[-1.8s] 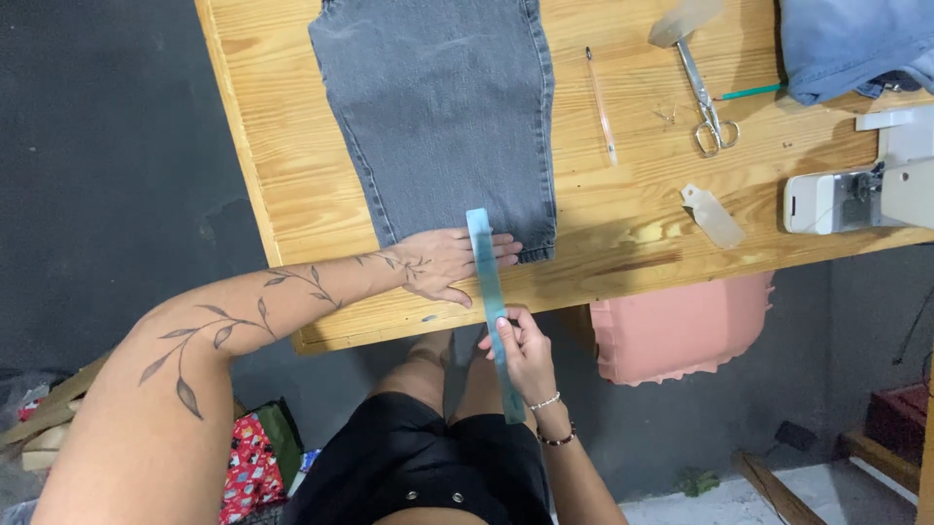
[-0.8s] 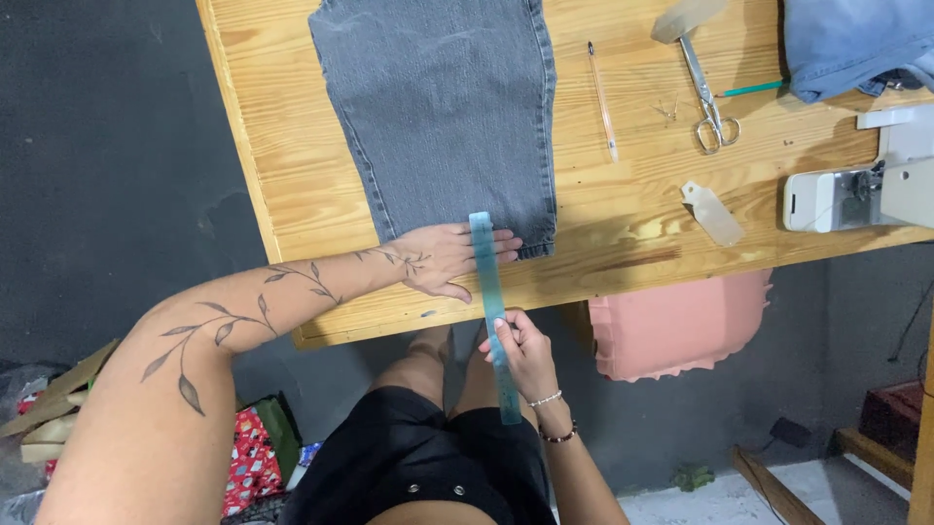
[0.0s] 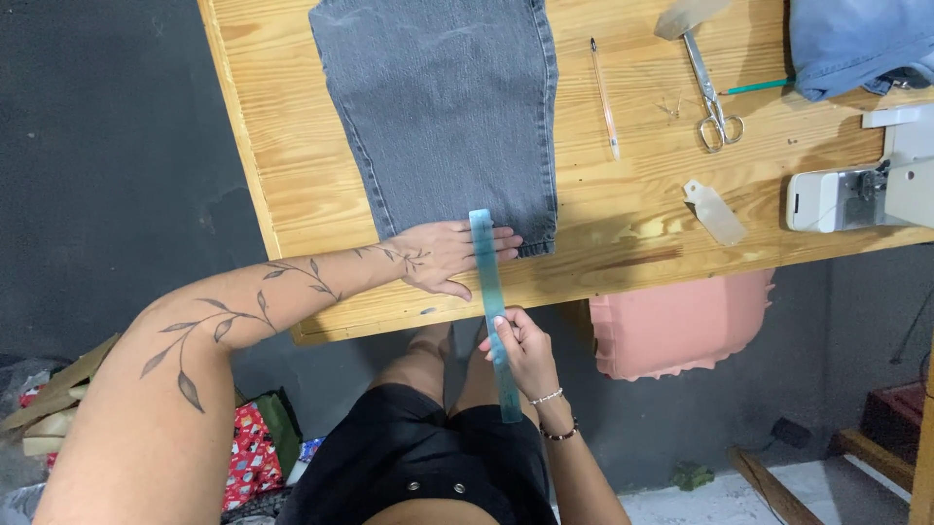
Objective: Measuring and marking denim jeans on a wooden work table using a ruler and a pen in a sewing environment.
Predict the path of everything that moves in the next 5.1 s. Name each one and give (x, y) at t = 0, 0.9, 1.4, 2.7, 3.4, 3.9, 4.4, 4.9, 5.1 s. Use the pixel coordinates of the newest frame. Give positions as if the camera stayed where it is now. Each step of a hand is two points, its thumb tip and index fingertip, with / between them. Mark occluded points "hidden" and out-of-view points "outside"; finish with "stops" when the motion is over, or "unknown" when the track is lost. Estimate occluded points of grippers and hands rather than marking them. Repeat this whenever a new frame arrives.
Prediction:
translucent blue ruler: (495, 315) (546, 302) (527, 319) (534, 323) (534, 329) (539, 338) (540, 347) (545, 345) (594, 328)
left hand: (471, 304)/(515, 253) (409, 193)/(518, 211) (310, 221)/(479, 203) (256, 226)/(463, 208) (254, 237)/(459, 218) (267, 249)/(472, 231) (270, 256)/(476, 242) (297, 246)/(495, 242) (394, 308)/(520, 234)
right hand: (498, 320)/(488, 321) (554, 320)/(542, 313) (545, 348)/(540, 328) (555, 352)/(543, 335) (556, 361)/(544, 342) (561, 370)/(549, 353) (561, 377)/(548, 360) (565, 374)/(551, 357) (604, 365)/(593, 344)

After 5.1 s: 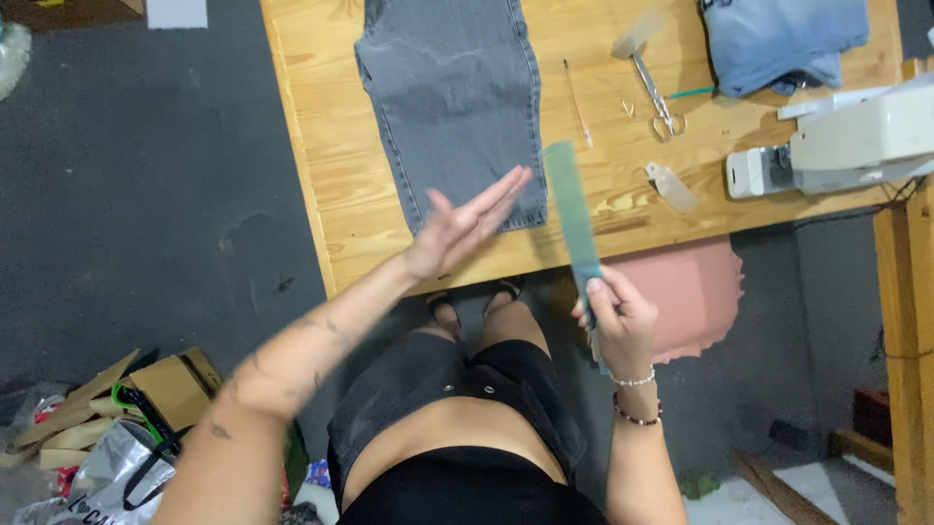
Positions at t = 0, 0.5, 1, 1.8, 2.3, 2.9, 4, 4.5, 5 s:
translucent blue ruler: (584, 255) (582, 285) (567, 279) (498, 280) (498, 282) (500, 282) (516, 270) (524, 271) (528, 265)
left hand: (439, 217)/(524, 176) (455, 281)/(503, 222) (461, 274)/(504, 224) (465, 264)/(505, 222) (465, 264)/(506, 223) (465, 263)/(506, 222) (490, 265)/(496, 250) (496, 268)/(502, 261) (513, 240)/(517, 219)
right hand: (593, 283)/(583, 269) (590, 304)/(583, 297) (574, 294)/(569, 285) (500, 281)/(494, 285) (502, 282)/(496, 285) (503, 283)/(498, 284) (514, 289)/(527, 257) (524, 287)/(537, 255) (525, 289)/(537, 258)

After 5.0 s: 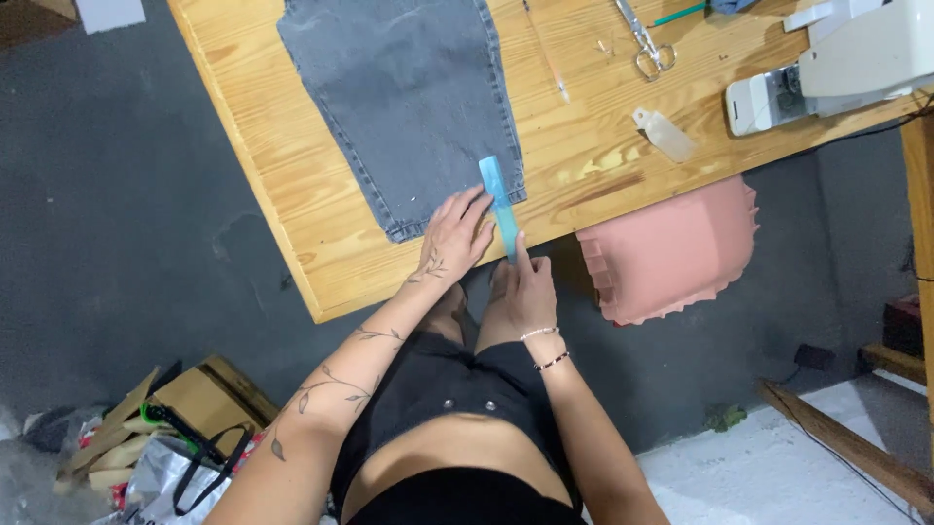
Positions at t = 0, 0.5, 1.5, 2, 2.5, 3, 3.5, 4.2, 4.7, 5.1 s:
orange pen with clear cap: (546, 52) (546, 52) (578, 66) (597, 121) (600, 120) (598, 118) (583, 119) (556, 135) (554, 141) (554, 142)
left hand: (489, 223)/(491, 199) (505, 217)/(500, 185) (508, 226)/(497, 187) stops
right hand: (513, 269)/(521, 235) (535, 229)/(544, 212) (559, 90)/(558, 70) (594, 118)/(591, 114) (569, 118)/(583, 115) (567, 119)/(578, 116) (552, 126)/(557, 123) (508, 161)/(509, 161) stops

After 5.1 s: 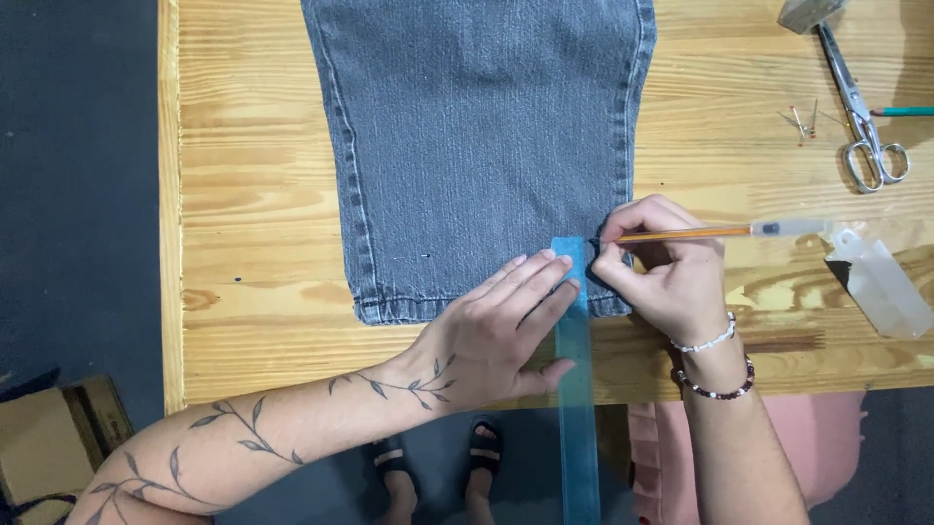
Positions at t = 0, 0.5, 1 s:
translucent blue ruler: (575, 397) (574, 395) (410, 395)
orange pen with clear cap: (708, 232) (711, 228) (771, 222)
left hand: (576, 362)/(574, 285) (541, 386)/(599, 312) (414, 328)/(435, 305)
right hand: (607, 244)/(607, 245) (607, 245)/(610, 243) (665, 203)/(687, 209)

